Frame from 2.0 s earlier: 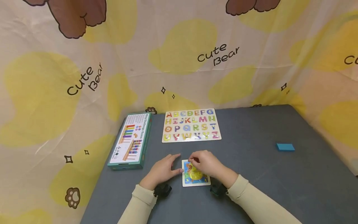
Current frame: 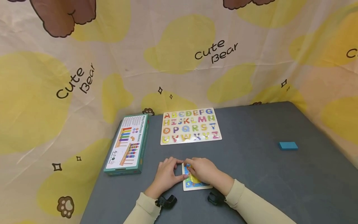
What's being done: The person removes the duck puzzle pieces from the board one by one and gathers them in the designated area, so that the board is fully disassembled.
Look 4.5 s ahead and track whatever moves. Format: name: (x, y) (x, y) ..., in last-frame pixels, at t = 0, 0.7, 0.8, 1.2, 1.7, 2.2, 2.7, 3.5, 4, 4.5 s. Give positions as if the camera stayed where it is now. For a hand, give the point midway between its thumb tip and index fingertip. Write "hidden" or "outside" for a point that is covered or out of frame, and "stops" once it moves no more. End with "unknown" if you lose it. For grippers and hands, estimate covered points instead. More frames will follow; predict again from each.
blue puzzle piece with orange beak: (187, 167) (187, 168) (187, 168) (186, 168) (186, 167) (186, 166) (186, 165) (188, 163) (192, 155) (221, 151)
right hand: (184, 169) (184, 168) (184, 168) (183, 166) (184, 167) (184, 165) (182, 164) (182, 165) (187, 156) (217, 154)

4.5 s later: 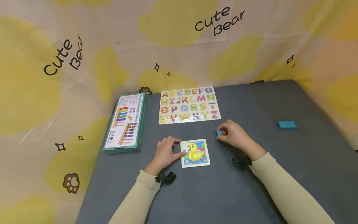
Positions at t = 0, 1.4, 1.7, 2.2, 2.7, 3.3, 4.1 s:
yellow duck head puzzle piece: (194, 146) (193, 147) (193, 147) (194, 145) (195, 140) (233, 131) (236, 135)
right hand: (216, 136) (187, 151) (186, 151) (187, 150) (190, 140) (230, 134) (234, 137)

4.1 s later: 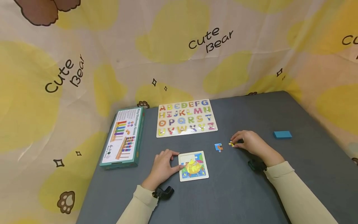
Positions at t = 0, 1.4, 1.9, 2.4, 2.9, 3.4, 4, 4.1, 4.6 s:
blue and green corner puzzle piece: (199, 157) hidden hidden hidden (199, 158) (199, 157) (199, 157) (199, 156) (239, 133)
right hand: (231, 147) (190, 164) (193, 160) (193, 160) (193, 159) (192, 161) (192, 160) (192, 158) (232, 136)

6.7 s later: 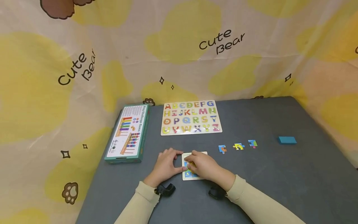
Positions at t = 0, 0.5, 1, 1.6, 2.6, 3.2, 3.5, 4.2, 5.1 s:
blue and yellow duck chest puzzle piece: (187, 166) (188, 166) (189, 165) (189, 164) (221, 161) (227, 162) (227, 163) hidden (228, 163)
right hand: (184, 165) (184, 166) (185, 166) (185, 166) (219, 162) (224, 163) (224, 163) (200, 163) (190, 166)

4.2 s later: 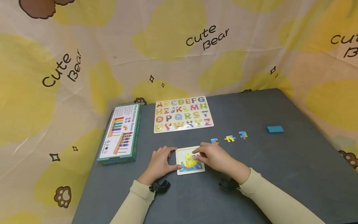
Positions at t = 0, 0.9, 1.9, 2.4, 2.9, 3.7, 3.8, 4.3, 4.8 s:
yellow duck body puzzle piece: (190, 160) (189, 161) (190, 156) (224, 142) (235, 151) stops
right hand: (193, 157) (184, 161) (185, 158) (222, 142) (234, 151) (229, 151) (220, 151) (193, 160) (193, 161)

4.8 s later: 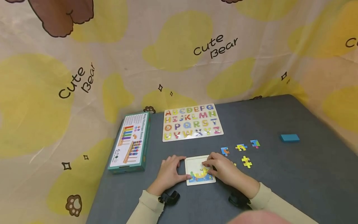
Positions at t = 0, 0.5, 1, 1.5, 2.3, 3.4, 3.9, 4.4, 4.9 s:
pink and yellow duck tail puzzle piece: (206, 169) (206, 168) (207, 165) (237, 146) (260, 157) stops
right hand: (203, 169) (203, 169) (204, 166) (234, 148) (259, 156) (189, 176) stops

